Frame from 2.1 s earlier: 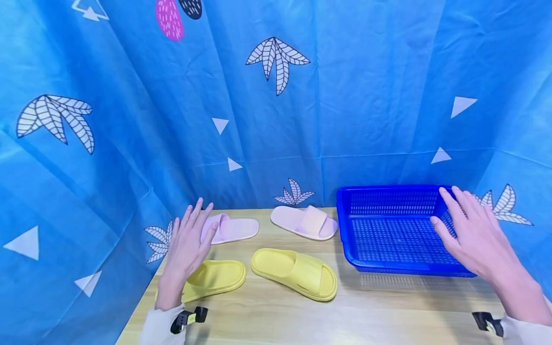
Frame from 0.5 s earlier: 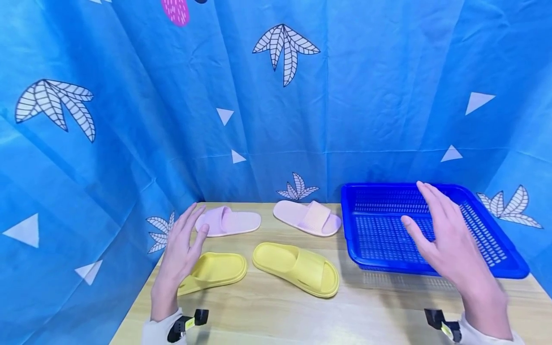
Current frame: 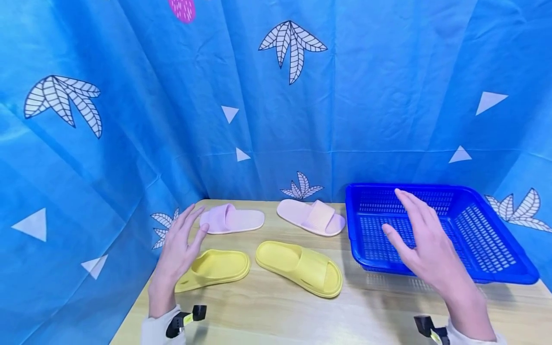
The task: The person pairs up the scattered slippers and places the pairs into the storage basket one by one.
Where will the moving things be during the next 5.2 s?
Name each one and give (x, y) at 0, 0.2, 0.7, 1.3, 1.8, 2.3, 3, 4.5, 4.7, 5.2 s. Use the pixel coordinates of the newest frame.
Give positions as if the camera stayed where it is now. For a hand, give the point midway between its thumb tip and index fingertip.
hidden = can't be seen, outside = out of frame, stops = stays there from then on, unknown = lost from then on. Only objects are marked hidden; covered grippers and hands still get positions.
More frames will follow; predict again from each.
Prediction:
left hand: (201, 218) (200, 219) (193, 225) (195, 232) (193, 240) (191, 248) (195, 256) (198, 266) stops
right hand: (387, 211) (373, 215) (356, 220) (340, 229) (332, 234) (326, 238) (314, 250) (297, 261) (296, 262) (298, 266)

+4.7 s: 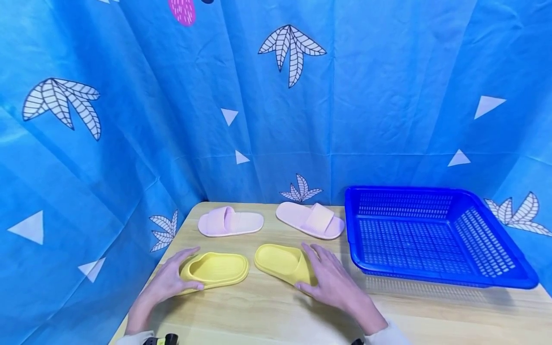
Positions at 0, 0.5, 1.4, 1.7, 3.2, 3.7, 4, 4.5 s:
yellow slipper: (207, 271) (208, 271) (207, 269) (203, 266) (221, 241) (228, 236) (230, 232) (234, 228)
yellow slipper: (297, 269) (297, 269) (296, 269) (292, 265) (330, 237) (342, 235) (348, 234) (355, 234)
left hand: (197, 268) (199, 272) (199, 270) (196, 268) (215, 241) (221, 236) (224, 233) (227, 231)
right hand: (296, 265) (297, 269) (297, 268) (295, 264) (335, 241) (347, 238) (354, 238) (361, 239)

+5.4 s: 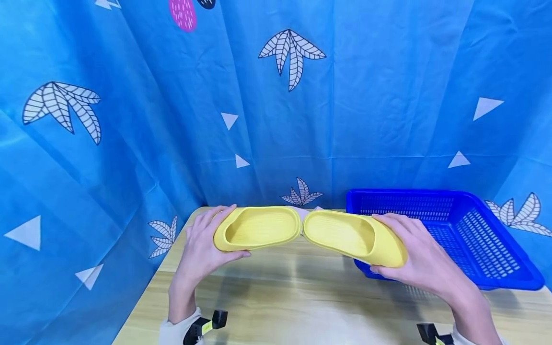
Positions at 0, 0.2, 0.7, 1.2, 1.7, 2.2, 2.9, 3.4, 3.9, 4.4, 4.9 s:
yellow slipper: (247, 230) (250, 231) (255, 232) (261, 234) (267, 235) (273, 237) (280, 238) (285, 239) (288, 240) (292, 242) (296, 244)
yellow slipper: (364, 239) (366, 238) (368, 240) (362, 241) (357, 242) (350, 244) (346, 245) stops
left hand: (238, 232) (242, 233) (247, 233) (251, 236) (258, 237) (264, 239) (271, 240) (275, 241) (279, 242) (283, 243) (288, 245)
right hand: (369, 246) (372, 244) (376, 245) (372, 246) (368, 247) (364, 249) (360, 250) (358, 249) (356, 249) (353, 250) (349, 251)

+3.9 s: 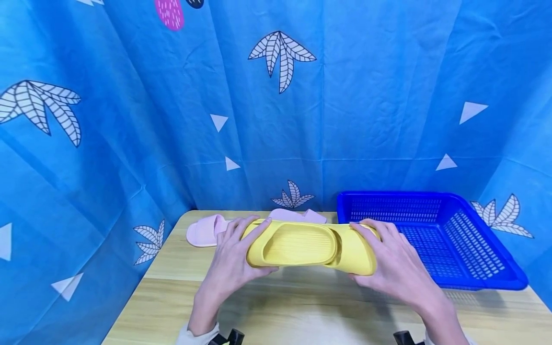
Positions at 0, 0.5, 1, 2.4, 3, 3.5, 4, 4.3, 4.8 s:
yellow slipper: (279, 244) (283, 247) (288, 248) (293, 251) (293, 250) (294, 251) stops
yellow slipper: (339, 249) (339, 251) (337, 251) (334, 253) (334, 251) (331, 252) (329, 253) stops
left hand: (270, 246) (274, 248) (279, 249) (281, 252) (281, 251) (282, 252) (284, 253) stops
right hand: (348, 253) (344, 253) (340, 254) (338, 255) (336, 254) (334, 254) (332, 255) stops

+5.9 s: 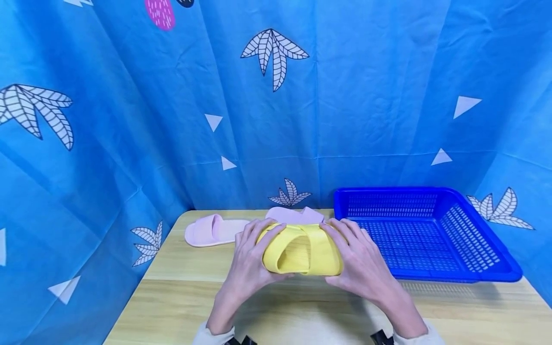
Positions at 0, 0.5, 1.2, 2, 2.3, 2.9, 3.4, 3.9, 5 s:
right hand: (321, 251) (323, 251) (321, 251) (369, 247) (383, 249) (406, 251) (423, 252) (436, 254) (448, 265)

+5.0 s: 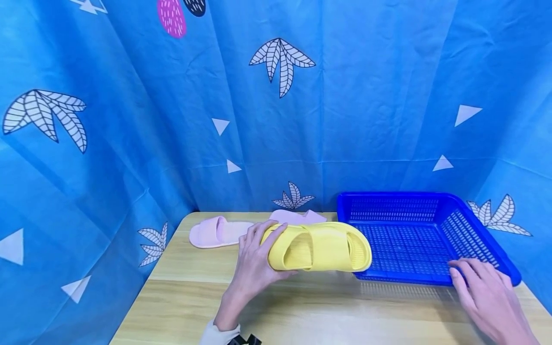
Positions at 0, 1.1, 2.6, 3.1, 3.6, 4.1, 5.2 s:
yellow slipper: (302, 248) (311, 240) (352, 224) (373, 223) (385, 220) (400, 223) (410, 244)
yellow slipper: (324, 248) (333, 239) (374, 222) (395, 222) (408, 219) (424, 222) (433, 247)
left hand: (290, 250) (297, 242) (334, 227) (350, 223) (363, 222) (375, 225) (390, 240)

